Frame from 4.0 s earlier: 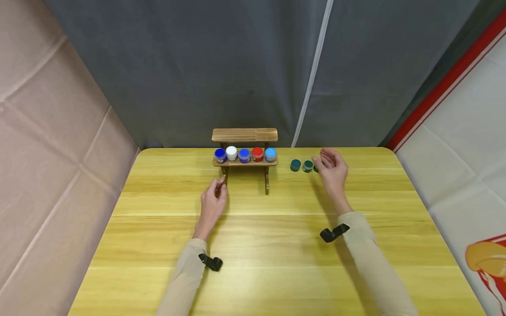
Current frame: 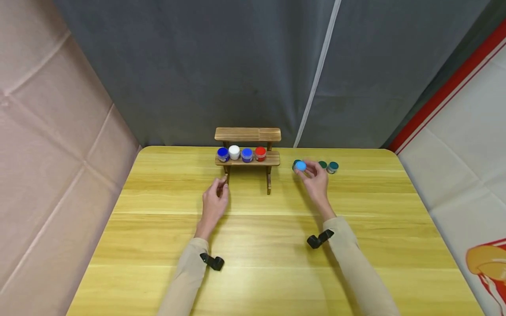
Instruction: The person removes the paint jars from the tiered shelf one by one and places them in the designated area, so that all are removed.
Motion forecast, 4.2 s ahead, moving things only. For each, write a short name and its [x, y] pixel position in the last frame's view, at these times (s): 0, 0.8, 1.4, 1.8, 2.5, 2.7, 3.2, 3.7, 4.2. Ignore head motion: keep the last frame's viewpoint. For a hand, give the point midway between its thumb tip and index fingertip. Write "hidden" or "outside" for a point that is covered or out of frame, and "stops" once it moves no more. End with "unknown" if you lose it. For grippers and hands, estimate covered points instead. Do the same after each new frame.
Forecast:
light blue paint jar: [300, 167] [300, 174] stops
right hand: [301, 166] [300, 174] [299, 175] [300, 172] [294, 160] [289, 157] [273, 154] [262, 152] [260, 153]

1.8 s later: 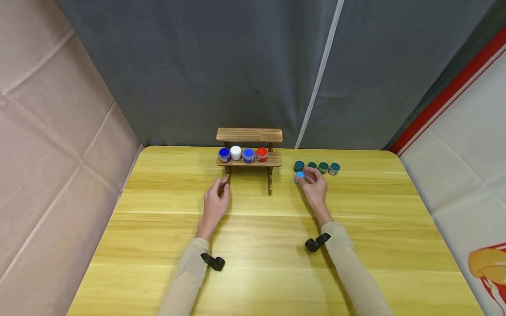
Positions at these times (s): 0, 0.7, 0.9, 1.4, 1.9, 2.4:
right hand: [302, 173] [295, 161] [290, 157] [274, 154] [263, 153] [261, 153]

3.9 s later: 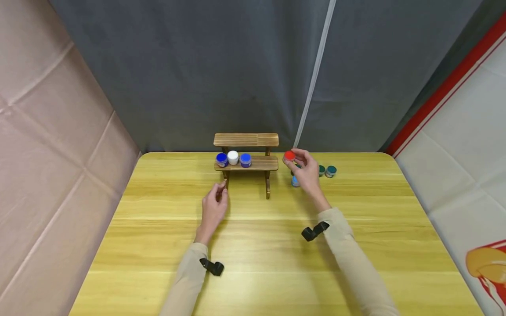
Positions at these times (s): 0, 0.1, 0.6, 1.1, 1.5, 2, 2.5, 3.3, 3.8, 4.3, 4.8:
red paint jar: [289, 157] [292, 157] [304, 160] [311, 165] [312, 168] [313, 175] [311, 178] stops
right hand: [288, 156] [291, 156] [303, 158] [311, 163] [313, 168] [314, 174] [311, 178] [311, 172] [303, 166] [293, 164] [279, 162]

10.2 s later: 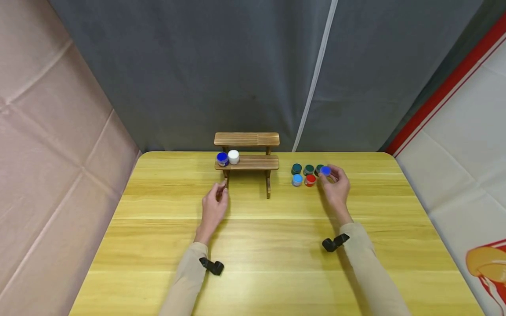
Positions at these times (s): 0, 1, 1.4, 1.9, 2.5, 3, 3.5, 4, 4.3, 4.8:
right hand: [325, 170] [324, 178] [325, 177] [322, 168] [303, 163] [288, 160] [267, 159] [254, 158] [242, 156] [234, 156]

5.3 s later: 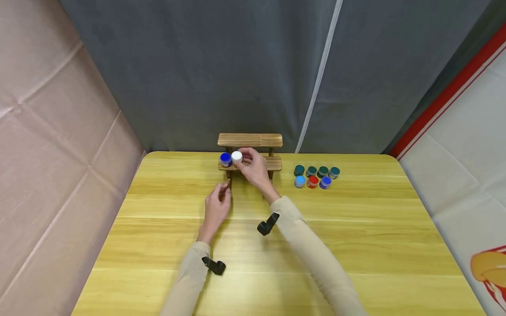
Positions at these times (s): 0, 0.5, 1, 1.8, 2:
white paint jar: [236, 157] [244, 156] [253, 156] [273, 159] [277, 159]
right hand: [236, 156] [242, 155] [253, 156] [273, 158] [278, 158]

